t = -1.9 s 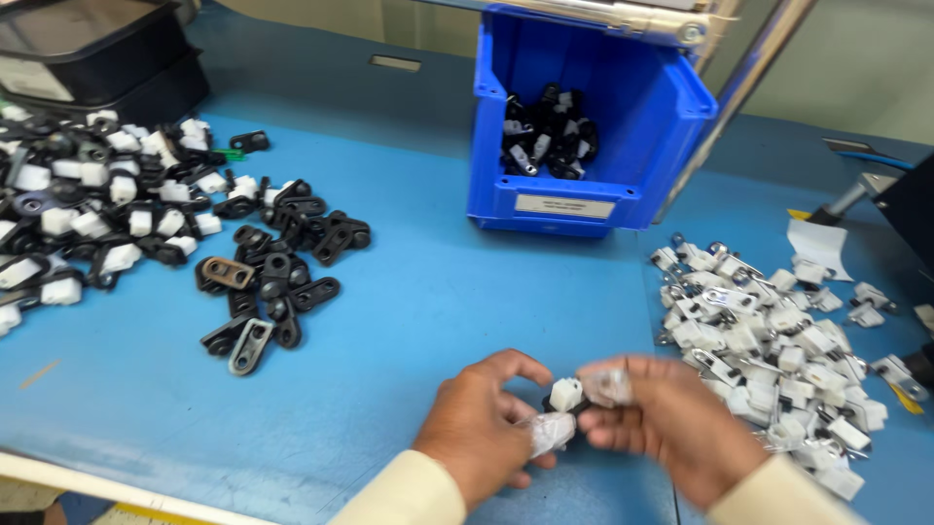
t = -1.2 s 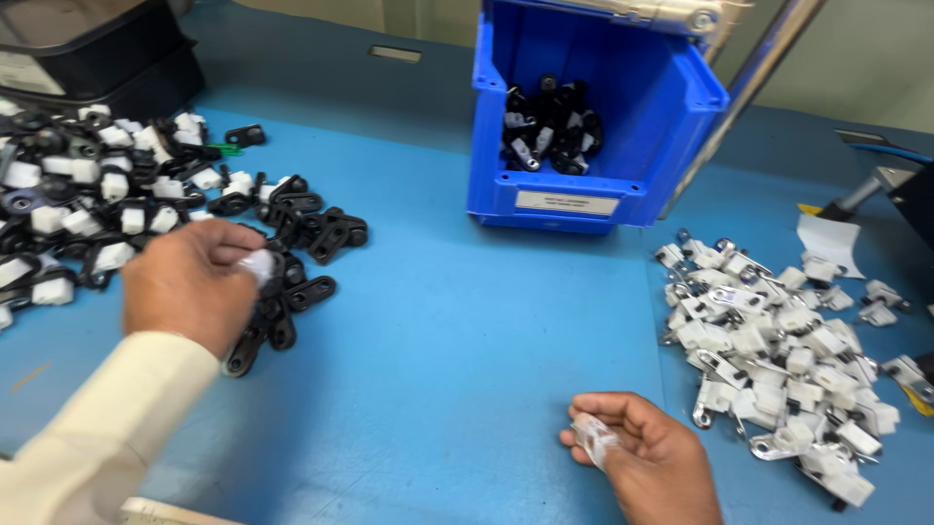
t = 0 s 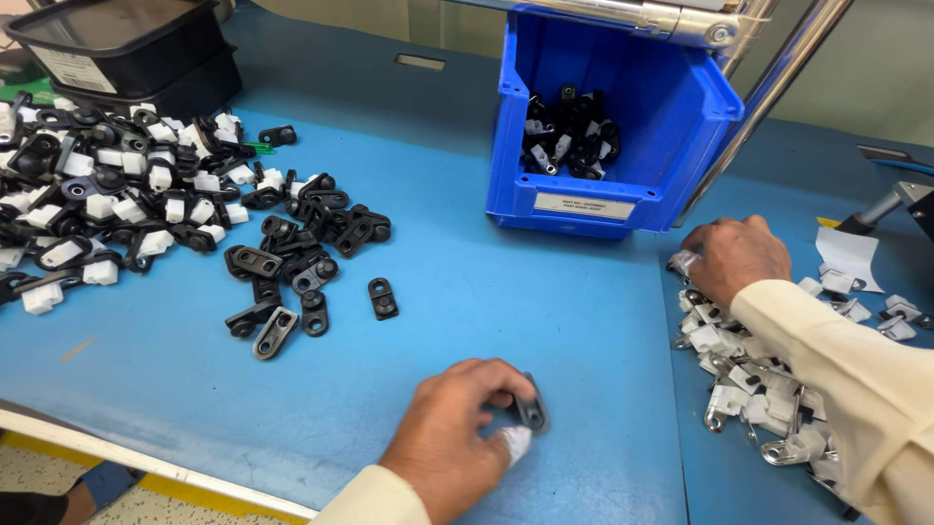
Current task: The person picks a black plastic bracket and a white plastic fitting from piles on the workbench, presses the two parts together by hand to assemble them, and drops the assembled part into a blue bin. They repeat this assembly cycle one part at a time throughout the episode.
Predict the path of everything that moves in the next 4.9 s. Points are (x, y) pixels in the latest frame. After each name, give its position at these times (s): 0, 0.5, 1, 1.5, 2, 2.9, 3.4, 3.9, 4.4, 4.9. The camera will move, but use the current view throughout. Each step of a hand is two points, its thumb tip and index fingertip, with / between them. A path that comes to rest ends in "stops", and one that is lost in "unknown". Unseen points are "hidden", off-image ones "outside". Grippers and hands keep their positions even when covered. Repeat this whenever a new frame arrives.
black plastic bracket: (530, 404) (546, 394) (552, 396) (611, 400) (621, 407) (607, 397) (613, 409) (620, 403) (611, 399) (606, 393)
white fitting with metal tab: hidden (672, 273) (615, 364) (619, 381) (624, 387) (612, 391) (624, 392) stops
left hand: (520, 439)/(528, 396) (533, 382)/(529, 363) (546, 381)/(535, 373) (586, 381)/(581, 384) (595, 382)/(594, 381) (604, 412)/(593, 389) (612, 408)/(586, 380) (622, 394)/(600, 372) (600, 400)/(585, 374) (607, 407)/(596, 376)
right hand: (702, 266)/(687, 247) (670, 279)/(683, 254) (609, 375)/(617, 337) (639, 405)/(631, 363) (629, 403)/(634, 365) (626, 396)/(616, 373) (629, 391)/(623, 380) (640, 387)/(624, 380) (632, 376)/(616, 382) (634, 380)/(615, 383)

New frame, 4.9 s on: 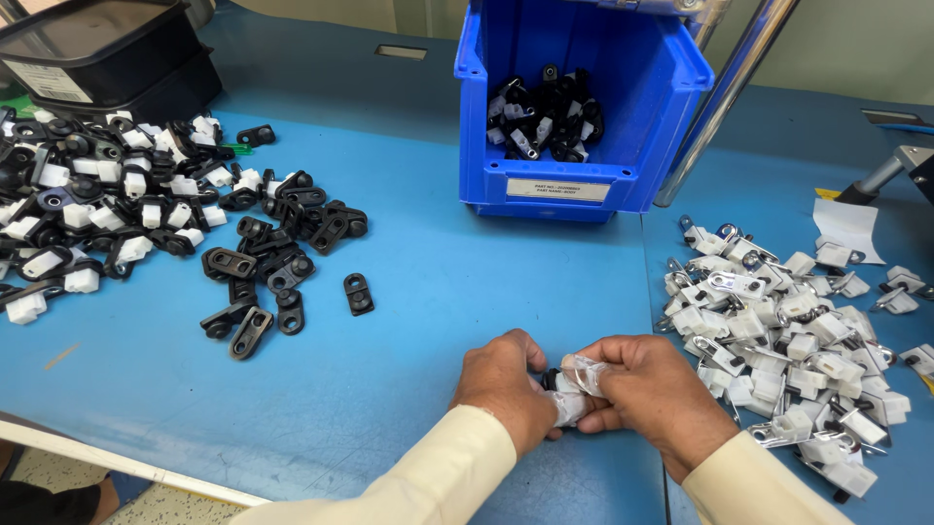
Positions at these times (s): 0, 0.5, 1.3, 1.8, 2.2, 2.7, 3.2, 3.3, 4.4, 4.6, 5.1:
black plastic bracket: (555, 388) (554, 382) (539, 395) (546, 407) (544, 405) (542, 403) (546, 386) (545, 389) (541, 377) stops
white fitting with metal tab: (569, 381) (568, 376) (538, 383) (546, 402) (545, 402) (548, 403) (546, 379) (549, 384) (546, 373) stops
left hand: (550, 404)/(542, 370) (554, 382)/(530, 342) (530, 406)/(531, 368) (548, 443)/(551, 389) (545, 444)/(545, 391) (537, 439)/(538, 387) (544, 417)/(546, 367) (543, 423)/(548, 374) (545, 407)/(542, 363) (549, 399)/(537, 365) (544, 407)/(537, 361)
right hand: (586, 373)/(568, 377) (583, 368)/(567, 368) (593, 358)/(577, 382) (576, 410)/(565, 417) (563, 403)/(557, 419) (588, 423)/(573, 408) (580, 398)/(564, 408) (574, 402)/(561, 409) (580, 412)/(561, 407) (583, 402)/(562, 405) (584, 398)/(565, 400)

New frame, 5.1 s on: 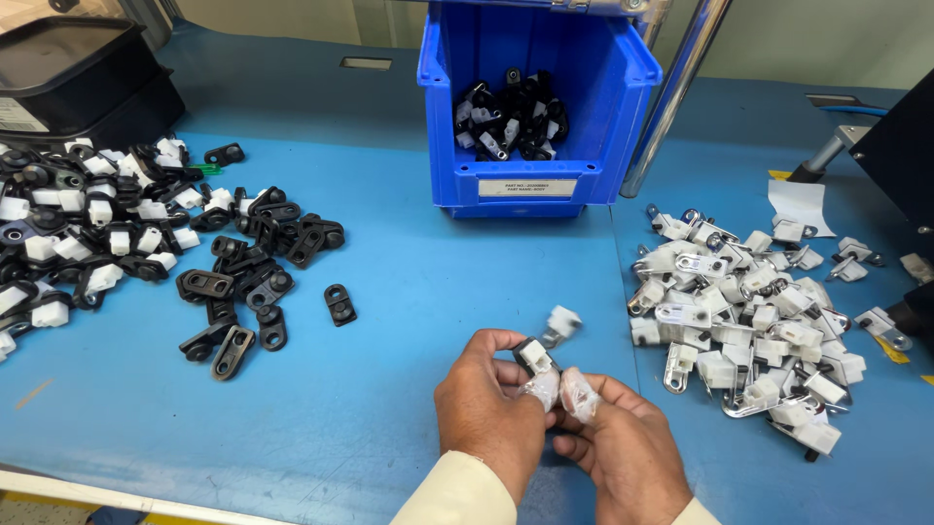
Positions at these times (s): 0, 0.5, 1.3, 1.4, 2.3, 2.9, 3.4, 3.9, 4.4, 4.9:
black plastic bracket: (533, 362) (534, 367) (550, 346) (548, 346) (551, 357) (546, 375) (495, 357) hidden hidden hidden
white fitting with metal tab: (536, 356) (537, 367) (545, 352) (543, 350) (547, 361) (546, 365) (497, 351) hidden hidden hidden
black plastic bracket: (340, 303) (340, 303) (340, 303) (340, 303) (340, 303) (340, 303) (340, 303) (340, 303) (365, 295) (479, 377)
white fitting with metal tab: (562, 322) (562, 322) (562, 322) (562, 322) (562, 322) (562, 322) (562, 322) (511, 305) (495, 317) (556, 351)
left hand: (537, 390)/(526, 347) (530, 379)/(544, 346) (539, 355)/(540, 329) (543, 344)/(547, 341) (546, 364)/(548, 358) (510, 339)/(522, 359) (466, 351)/(472, 348) (279, 308)/(292, 279) (361, 298)/(347, 280) (477, 399)/(458, 363)
right hand: (573, 380)/(556, 385) (583, 371)/(563, 373) (601, 334)/(570, 353) (600, 334)/(573, 358) (581, 388)/(573, 366) (583, 368)/(569, 365) (523, 325)/(510, 325) (533, 306)/(536, 280) (499, 324)/(509, 281) (558, 371)/(563, 320)

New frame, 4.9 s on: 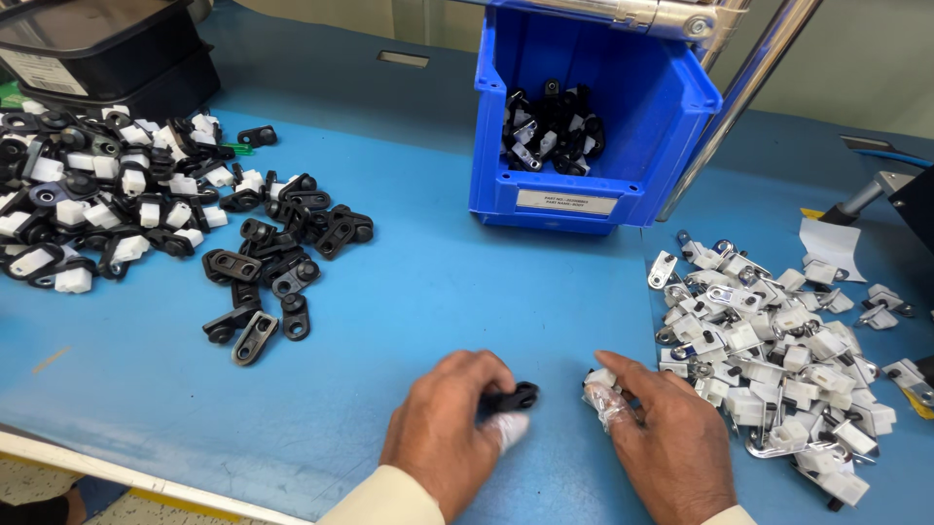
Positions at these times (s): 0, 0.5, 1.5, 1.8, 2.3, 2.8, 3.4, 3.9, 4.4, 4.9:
black plastic bracket: (511, 398) (521, 417) (569, 435) (562, 426) (566, 420) (571, 419) (569, 417) (572, 419) (574, 420) (554, 401)
white fitting with metal tab: (600, 382) (598, 388) (581, 409) (570, 418) (571, 402) (577, 397) (582, 401) (579, 401) (579, 398) (568, 398)
left hand: (519, 425)/(501, 385) (497, 411)/(528, 387) (553, 419)/(547, 426) (551, 409)/(548, 406) (546, 417)/(562, 386) (555, 429)/(563, 397) (561, 422)/(560, 399) (580, 423)/(562, 424) (571, 426)/(565, 415) (565, 433)/(558, 415)
right hand: (598, 402)/(606, 349) (609, 408)/(609, 367) (585, 424)/(599, 383) (597, 442)/(582, 385) (585, 411)/(584, 376) (604, 412)/(585, 386) (603, 410)/(590, 386) (589, 406)/(584, 387) (601, 392)/(586, 385) (598, 387)/(583, 394)

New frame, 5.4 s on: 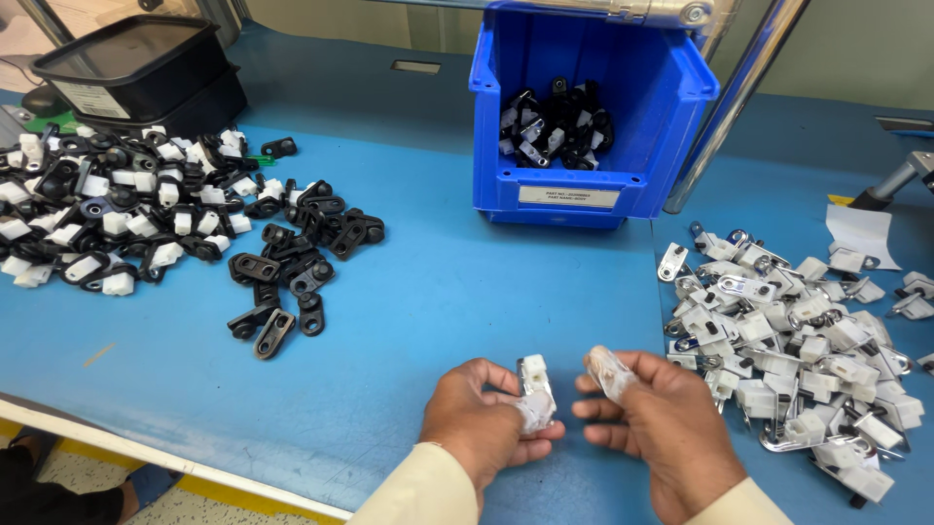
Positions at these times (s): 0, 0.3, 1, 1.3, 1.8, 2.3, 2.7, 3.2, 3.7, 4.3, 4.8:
black plastic bracket: (527, 385) (554, 386) (551, 398) (555, 397) (562, 394) (568, 401) (578, 391) (574, 389) (572, 413) (571, 417) (581, 400)
white fitting with metal tab: (534, 375) (551, 382) (551, 392) (555, 395) (559, 390) (566, 394) (582, 386) (569, 379) (570, 404) (569, 404) (584, 401)
left hand: (533, 402)/(525, 391) (559, 412)/(538, 393) (550, 420)/(537, 397) (553, 419)/(538, 402) (566, 419)/(553, 404) (572, 416)/(556, 401) (581, 413)/(555, 351) (573, 403)/(569, 363) (567, 374)/(565, 382) (562, 378)/(573, 377) (563, 402)/(590, 365)
right hand: (597, 364)/(585, 371) (574, 388)/(570, 404) (583, 397)/(565, 400) (604, 423)/(579, 396) (589, 404)/(574, 412) (609, 393)/(579, 410) (606, 405)/(586, 403) (618, 393)/(589, 406) (604, 398)/(584, 414) (592, 407)/(581, 417) (623, 407)/(599, 405)

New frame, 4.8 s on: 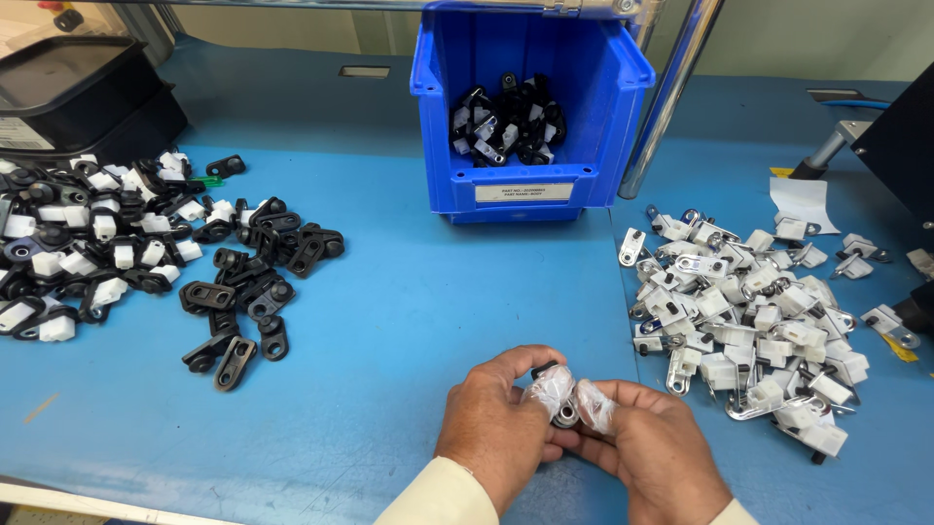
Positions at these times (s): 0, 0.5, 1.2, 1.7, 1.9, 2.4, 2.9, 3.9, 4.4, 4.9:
black plastic bracket: (555, 397) (549, 394) (552, 388) (549, 375) (555, 363) (549, 363) (572, 369) (564, 373) (560, 385) (572, 377)
white fitting with metal tab: (558, 397) (557, 398) (558, 392) (555, 379) (561, 366) (555, 367) (574, 377) (560, 375) (559, 383) (568, 377)
left hand: (535, 402)/(559, 361) (561, 385)/(548, 367) (553, 386)/(547, 361) (559, 367)/(551, 350) (554, 369)/(547, 337) (542, 369)/(542, 344) (563, 381)/(555, 368) (548, 373)/(542, 370) (558, 370)/(545, 374) (550, 378)/(550, 375)
right hand: (596, 397)/(574, 398) (594, 401)/(589, 387) (602, 396)/(579, 397) (589, 386)/(575, 386) (600, 368)/(581, 372) (581, 375)/(569, 372) (619, 363)/(595, 368) (599, 375)/(578, 387) (598, 382)/(583, 376) (623, 369)/(607, 356)

